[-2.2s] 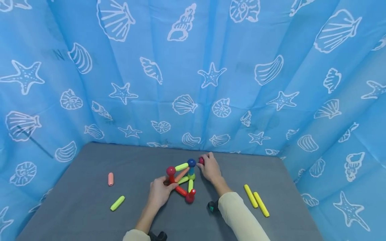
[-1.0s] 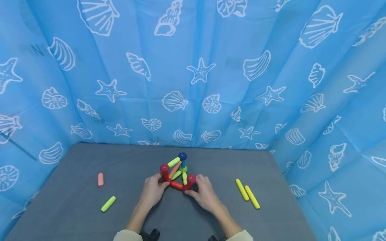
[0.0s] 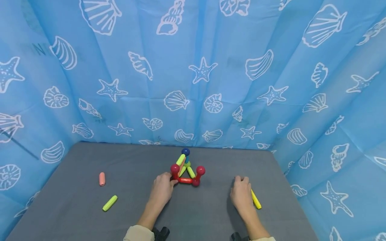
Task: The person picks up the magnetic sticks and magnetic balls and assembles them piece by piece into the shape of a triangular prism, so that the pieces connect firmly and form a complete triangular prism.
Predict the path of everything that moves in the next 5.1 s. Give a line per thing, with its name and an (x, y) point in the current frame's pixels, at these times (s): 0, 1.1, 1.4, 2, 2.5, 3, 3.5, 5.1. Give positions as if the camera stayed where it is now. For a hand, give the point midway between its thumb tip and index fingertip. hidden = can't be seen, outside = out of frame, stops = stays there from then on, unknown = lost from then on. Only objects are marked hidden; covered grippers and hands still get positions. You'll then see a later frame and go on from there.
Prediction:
long yellow magnetic stick: hidden (199, 158) (198, 157) (207, 158) (210, 156) (190, 163) (186, 173) (189, 176)
left hand: (180, 183) (180, 182) (180, 182) (180, 182) (180, 182) (180, 183) (180, 183) (125, 197)
right hand: (238, 183) (201, 155) (200, 156) (205, 162) (209, 160) (193, 168) (192, 175) (196, 179)

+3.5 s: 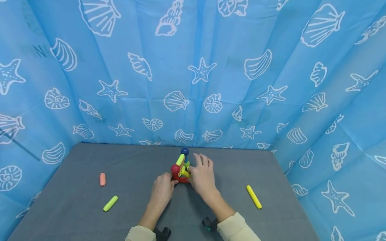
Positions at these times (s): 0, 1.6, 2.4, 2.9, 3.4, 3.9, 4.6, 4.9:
red magnetic ball: hidden (199, 170) (199, 170) (199, 170) (196, 176) (182, 180) (176, 171) (176, 171)
long yellow magnetic stick: (254, 197) (254, 197) (254, 197) (254, 197) (254, 197) (254, 197) (251, 191) (243, 183)
short lime green magnetic stick: (110, 204) (115, 198) (187, 167) (189, 170) (185, 173) (182, 168) (181, 162) (181, 162)
left hand: (180, 183) (126, 197) (194, 168) (196, 170) (182, 180) (186, 176) (182, 177) (181, 177)
right hand: (192, 175) (196, 179) (196, 179) (196, 179) (197, 184) (202, 176) (256, 185) (247, 180)

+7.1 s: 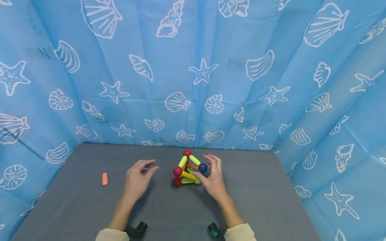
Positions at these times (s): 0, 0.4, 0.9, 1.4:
short pink magnetic stick: (105, 179) (105, 176) (126, 167) (187, 163)
left hand: (159, 165) (111, 172) (130, 166) (193, 165)
right hand: (200, 167) (200, 179) (197, 180) (196, 179)

